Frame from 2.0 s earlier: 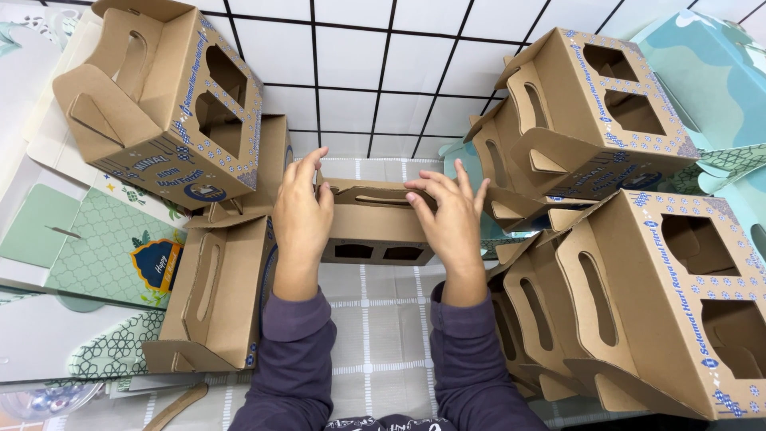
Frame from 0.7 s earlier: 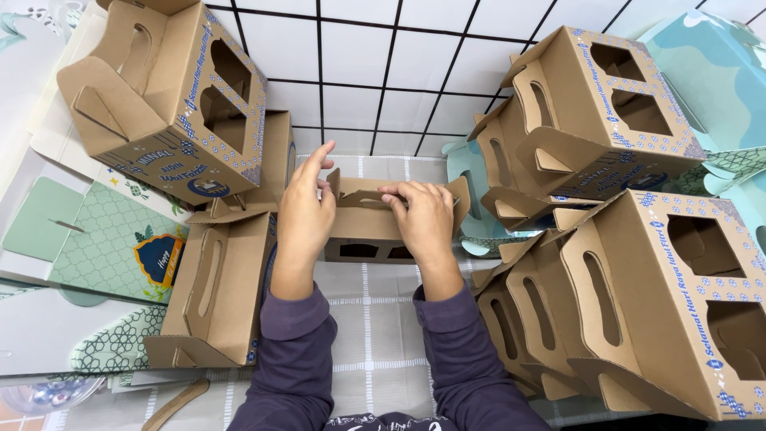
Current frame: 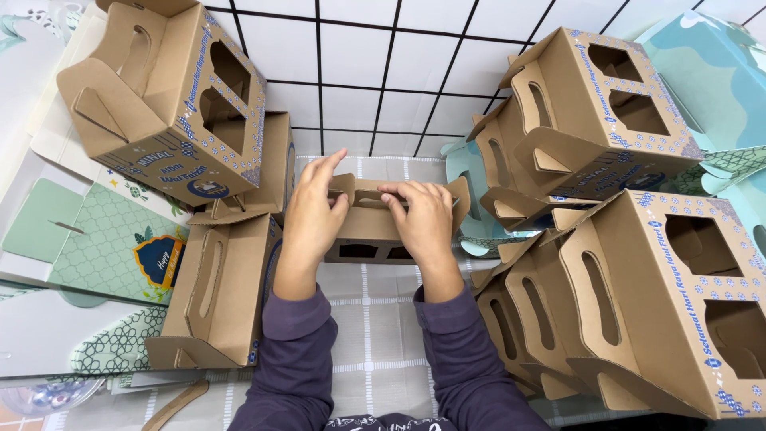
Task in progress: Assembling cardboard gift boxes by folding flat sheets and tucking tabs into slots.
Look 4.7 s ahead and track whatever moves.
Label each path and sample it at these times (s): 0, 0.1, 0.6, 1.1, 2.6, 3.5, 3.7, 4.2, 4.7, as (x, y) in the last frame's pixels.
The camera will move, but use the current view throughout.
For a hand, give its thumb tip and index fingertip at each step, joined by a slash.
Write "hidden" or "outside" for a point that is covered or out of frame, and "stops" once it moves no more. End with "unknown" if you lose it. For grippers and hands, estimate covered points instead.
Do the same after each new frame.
brown cardboard gable gift box with windows: (377, 223) (377, 222) (371, 220) (361, 216) (380, 207) (372, 157) (374, 161) (382, 173) (382, 173)
brown cardboard gable gift box with windows: (171, 105) (171, 105) (171, 105) (171, 105) (171, 105) (171, 105) (171, 105) (175, 88) (184, 83)
left hand: (342, 198)/(343, 150) (346, 193)/(341, 150) (348, 177)/(346, 148) (393, 213)/(397, 190) (376, 218)/(374, 219) (381, 218)/(372, 180) (369, 191)/(364, 172) (232, 136)/(119, 160) (240, 124)/(108, 163)
right hand: (384, 196)/(380, 191) (382, 193)/(380, 184) (456, 174)/(444, 151) (437, 215)/(434, 173) (438, 179)/(428, 175) (397, 202)/(404, 176) (394, 211)/(406, 180) (389, 213)/(406, 190) (394, 212)/(408, 193)

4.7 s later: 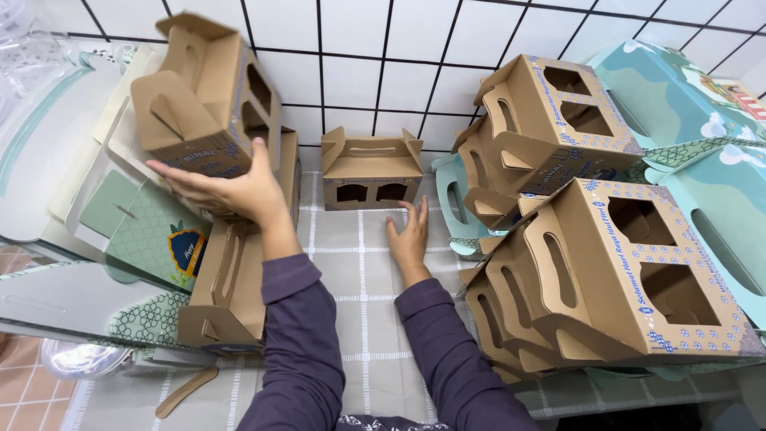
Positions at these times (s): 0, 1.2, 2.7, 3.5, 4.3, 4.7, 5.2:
brown cardboard gable gift box with windows: (371, 172) (371, 172) (380, 188) (377, 179) (377, 179) (377, 179) (375, 188)
brown cardboard gable gift box with windows: (211, 105) (378, 100) (386, 109) (377, 101) (246, 104) (243, 106) (176, 143)
left hand: (254, 138)/(150, 165) (327, 146)/(312, 141) (349, 171)/(320, 165) (360, 127)/(288, 87) (267, 138)/(194, 137) (274, 144)/(202, 142) (231, 193)/(164, 178)
right hand: (389, 219)/(400, 202) (384, 211)/(417, 186) (401, 179)/(442, 161) (403, 196)/(433, 179) (398, 197)/(426, 180) (355, 181)/(367, 175) (353, 183)/(360, 180)

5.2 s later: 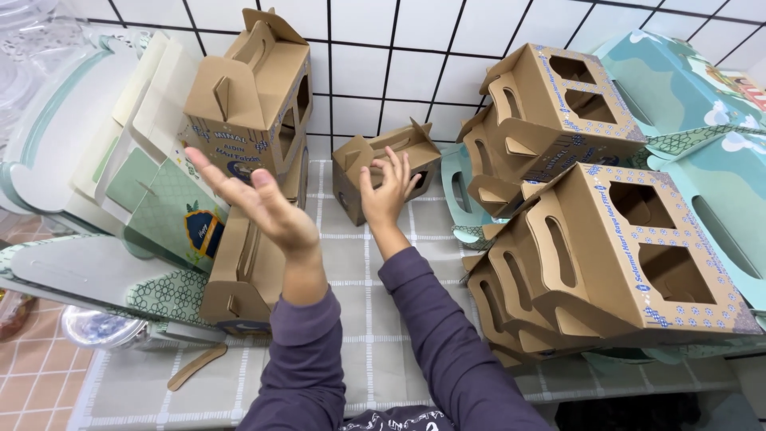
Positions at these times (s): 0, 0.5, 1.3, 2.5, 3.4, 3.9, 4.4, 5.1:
brown cardboard gable gift box with windows: (385, 171) (376, 159) (329, 127) (259, 178) (403, 192) (394, 200) stops
white and green Eid Mubarak gift box: (170, 192) (170, 192) (170, 192) (170, 192) (170, 192) (170, 192) (160, 206) (112, 182)
left hand: (248, 168)/(184, 152) (202, 185)/(158, 166) (239, 188)/(211, 165) (94, 269)/outside (165, 217)/(109, 183) (129, 193)/(126, 201) (84, 181)/(85, 168) unknown
right hand: (363, 169)/(370, 166) (391, 176)/(390, 170) (362, 143)/(355, 132) (301, 235)/(297, 219) (419, 198)/(417, 191) (416, 215)/(417, 208) (412, 216)/(412, 208) (412, 216)/(419, 203)

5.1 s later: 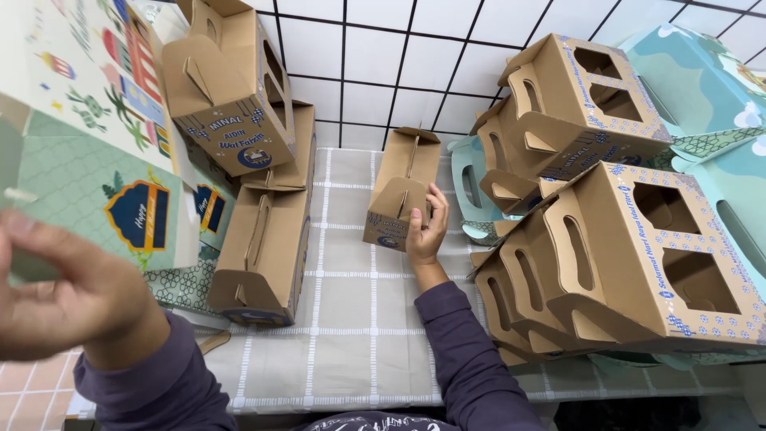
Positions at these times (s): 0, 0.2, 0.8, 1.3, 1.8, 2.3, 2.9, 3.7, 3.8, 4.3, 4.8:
brown cardboard gable gift box with windows: (401, 189) (402, 189) (403, 190) (403, 190) (439, 186) (462, 170) (439, 168) (201, 172) (178, 172) (190, 179) (183, 187)
white and green Eid Mubarak gift box: (107, 161) (87, 151) (334, 129) (355, 120) (343, 138) (402, 149) (357, 149) (380, 216) stops
right hand: (418, 208)/(425, 195) (415, 208)/(426, 194) (441, 203)/(449, 179) (406, 202)/(417, 191) (469, 193)/(463, 185) (482, 209)/(485, 194) (437, 263)/(444, 236) (359, 222)/(362, 199) (350, 233)/(358, 205) (334, 277)/(354, 204) (346, 259)/(353, 202)

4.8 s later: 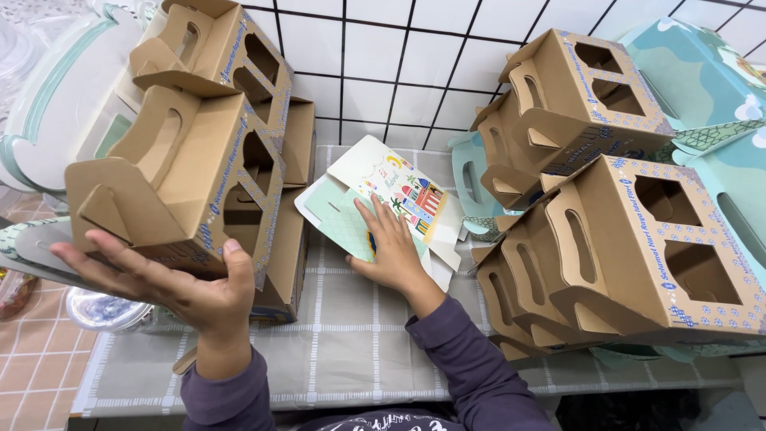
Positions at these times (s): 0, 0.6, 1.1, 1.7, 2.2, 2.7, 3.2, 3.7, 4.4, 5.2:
brown cardboard gable gift box with windows: (186, 189) (175, 194) (164, 197) stops
white and green Eid Mubarak gift box: (383, 213) (413, 171) (425, 156) (431, 150) (419, 151) (412, 169) (406, 189) (402, 183) (407, 177) (370, 196)
left hand: (227, 239)/(91, 235) (219, 244)/(96, 237) (205, 244)/(86, 241) (310, 296)/(245, 283) (406, 239)/(390, 199) (354, 229)/(354, 211) (318, 235)/(317, 224) (355, 247)/(320, 204) (372, 238)/(373, 225) (349, 205)/(318, 180)
right hand: (350, 260)/(356, 202) (390, 225)/(401, 188) (413, 226)/(430, 194) (418, 223)/(438, 195) (374, 243)/(434, 197) (370, 253)/(428, 196) (437, 221)/(476, 195) (427, 226)/(451, 191) (398, 220)/(441, 188) (404, 217)/(424, 198)

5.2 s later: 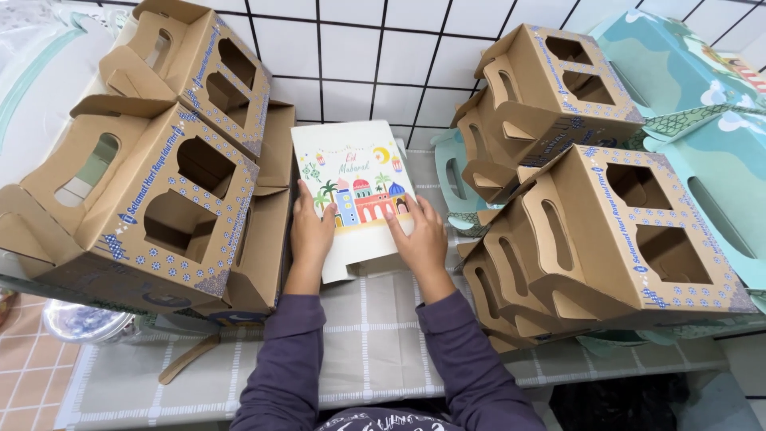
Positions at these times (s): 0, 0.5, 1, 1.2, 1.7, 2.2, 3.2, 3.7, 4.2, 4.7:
white and green Eid Mubarak gift box: (353, 195) (370, 206) (369, 208) (368, 206) (367, 207) (366, 207) (365, 204) (368, 201) (369, 199) (375, 185)
left hand: (332, 205)/(301, 182) (334, 224)/(329, 201) (370, 225)/(352, 206) (370, 225)/(351, 205) (369, 224)/(351, 206) (372, 227)/(349, 206) (366, 212)/(347, 196) (364, 202)/(350, 187) (366, 193)/(353, 174) (373, 214)/(338, 171)
right hand: (388, 215)/(407, 195) (373, 245)/(389, 219) (378, 216)/(390, 201) (372, 202)/(387, 187) (366, 201)/(384, 180) (367, 200)/(384, 183) (384, 217)/(389, 202) (355, 252)/(366, 209) (356, 257)/(366, 210) (401, 224)/(404, 198)

